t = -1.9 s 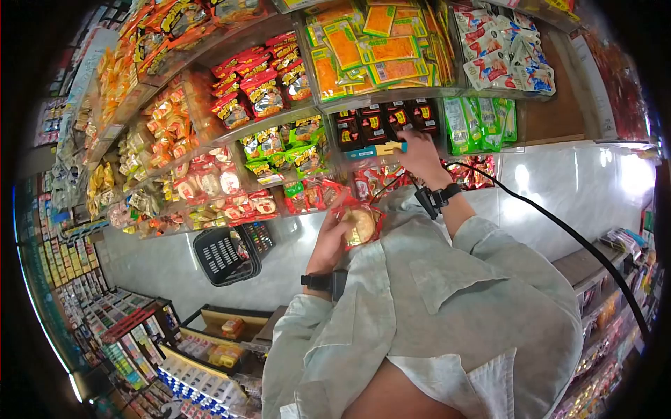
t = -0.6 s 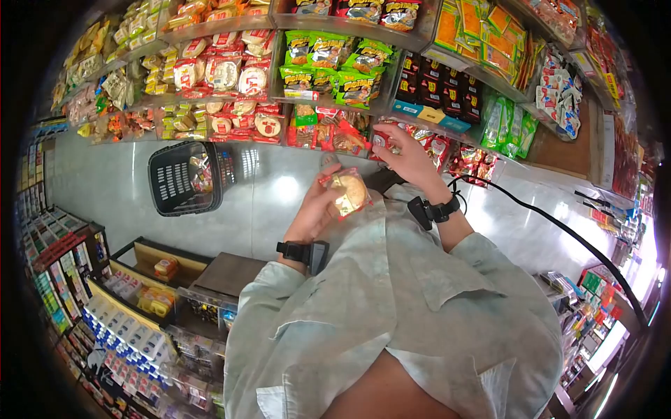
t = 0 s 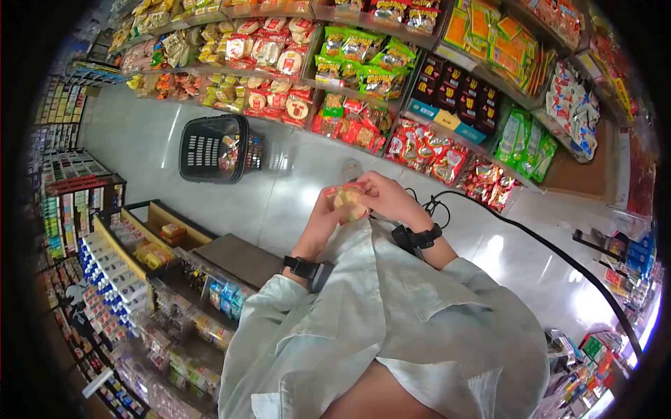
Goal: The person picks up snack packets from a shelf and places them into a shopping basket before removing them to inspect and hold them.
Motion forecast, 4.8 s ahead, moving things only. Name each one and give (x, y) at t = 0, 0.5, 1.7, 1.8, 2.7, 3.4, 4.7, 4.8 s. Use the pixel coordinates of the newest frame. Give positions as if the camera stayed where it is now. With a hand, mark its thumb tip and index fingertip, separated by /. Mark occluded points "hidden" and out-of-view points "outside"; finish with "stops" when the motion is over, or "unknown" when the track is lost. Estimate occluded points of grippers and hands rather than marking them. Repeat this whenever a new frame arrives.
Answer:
round rice cracker packet: (349, 202) (328, 213) (243, 52) (240, 35) hidden hidden hidden hidden
left hand: (351, 205)/(348, 188) (325, 231)/(328, 228) (181, 199)/(187, 197) (173, 191)/(179, 189) (161, 162)/(165, 159) (202, 204)/(200, 203) (201, 189)/(197, 188) (201, 189)/(197, 187)
right hand: (361, 198)/(361, 185) (337, 216)/(340, 200) (242, 56)/(249, 53) (242, 40)/(248, 37) (219, 48)/(222, 44) (204, 165)/(208, 166) (237, 162)/(239, 157) (235, 161)/(235, 158)

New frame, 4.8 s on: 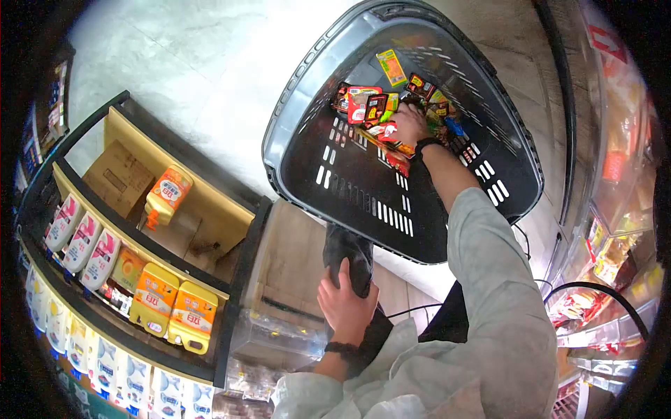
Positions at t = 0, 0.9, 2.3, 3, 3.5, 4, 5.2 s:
bunch of red, dark and clear snack packets: (385, 132) (366, 131) outside outside outside outside outside
left hand: (371, 284)/(345, 260) (370, 287)/(344, 265) outside outside outside outside outside
right hand: (392, 135)/(393, 123) (373, 140)/(375, 128) outside outside outside outside outside

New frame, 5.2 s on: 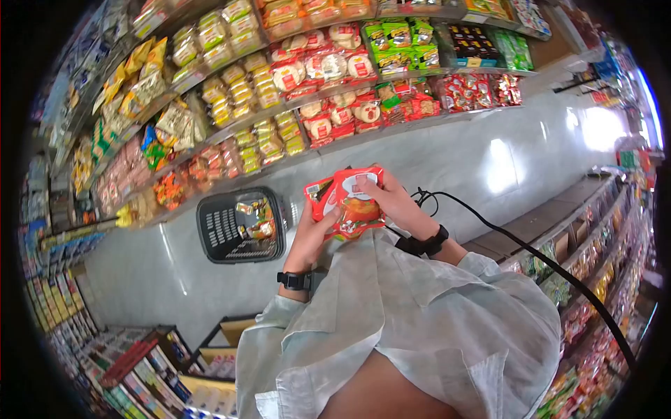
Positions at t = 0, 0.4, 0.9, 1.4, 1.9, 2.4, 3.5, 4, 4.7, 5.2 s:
red snack pouch with white label: (358, 201) (358, 192) (446, 170) (517, 158) (534, 136) (479, 90) (456, 100) (457, 92) hidden hidden
bunch of red, dark and clear snack packets: (322, 196) (328, 174) (431, 145) (492, 139) (496, 116) (470, 82) (490, 105) (476, 125) (468, 124) (477, 99)
left hand: (337, 209)/(329, 189) (352, 198)/(351, 173) (437, 173)/(434, 159) (501, 162)/(494, 147) (499, 117)/(495, 111) (474, 84)/(464, 78) (496, 105)/(483, 100) (482, 125)/(470, 121) (476, 125)/(464, 121) (483, 100)/(469, 97)
right hand: (361, 177)/(358, 180) (365, 170)/(361, 160) (470, 152)/(454, 144) (530, 154)/(521, 147) (540, 145)/(537, 145) (485, 93)/(482, 93) (453, 98)/(450, 104) (462, 89)/(457, 85) (474, 98)/(465, 99) (491, 100)/(474, 96)

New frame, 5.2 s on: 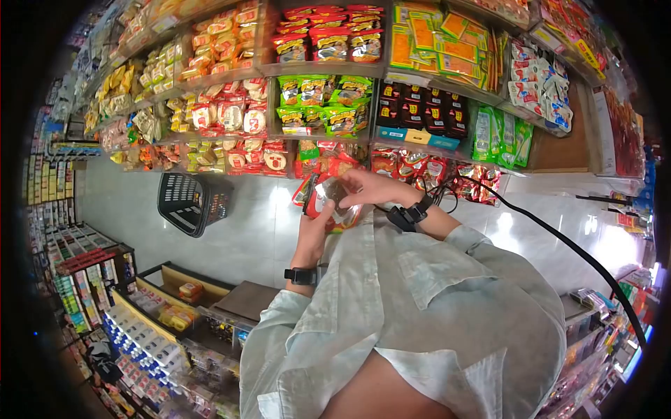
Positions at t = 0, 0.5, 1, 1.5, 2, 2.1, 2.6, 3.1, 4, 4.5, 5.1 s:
red snack pouch with white label: hidden (376, 200) (409, 169) (392, 165) (384, 164) hidden hidden hidden hidden hidden hidden
bunch of red, dark and clear snack packets: (329, 198) (349, 191) (370, 172) (356, 182) (307, 188) (300, 188) (302, 199) (377, 205) (456, 206) (431, 171) (402, 162)
left hand: (332, 203)/(328, 191) (349, 187)/(348, 180) (374, 166)/(369, 163) (360, 181)/(352, 174) (312, 189)/(310, 181) (303, 191)/(302, 182) (306, 211)/(313, 199) (356, 195)/(381, 193) (449, 205)/(448, 199) (424, 170)/(422, 164) (392, 150)/(396, 151)
right hand: (342, 207)/(340, 190) (381, 200)/(378, 193) (422, 175)/(416, 174) (397, 163)/(396, 163) (377, 156)/(376, 153) (369, 157)/(366, 153) (307, 192)/(315, 179) (384, 208)/(386, 189) (466, 216)/(464, 198) (447, 179)/(442, 167) (417, 164)/(421, 152)

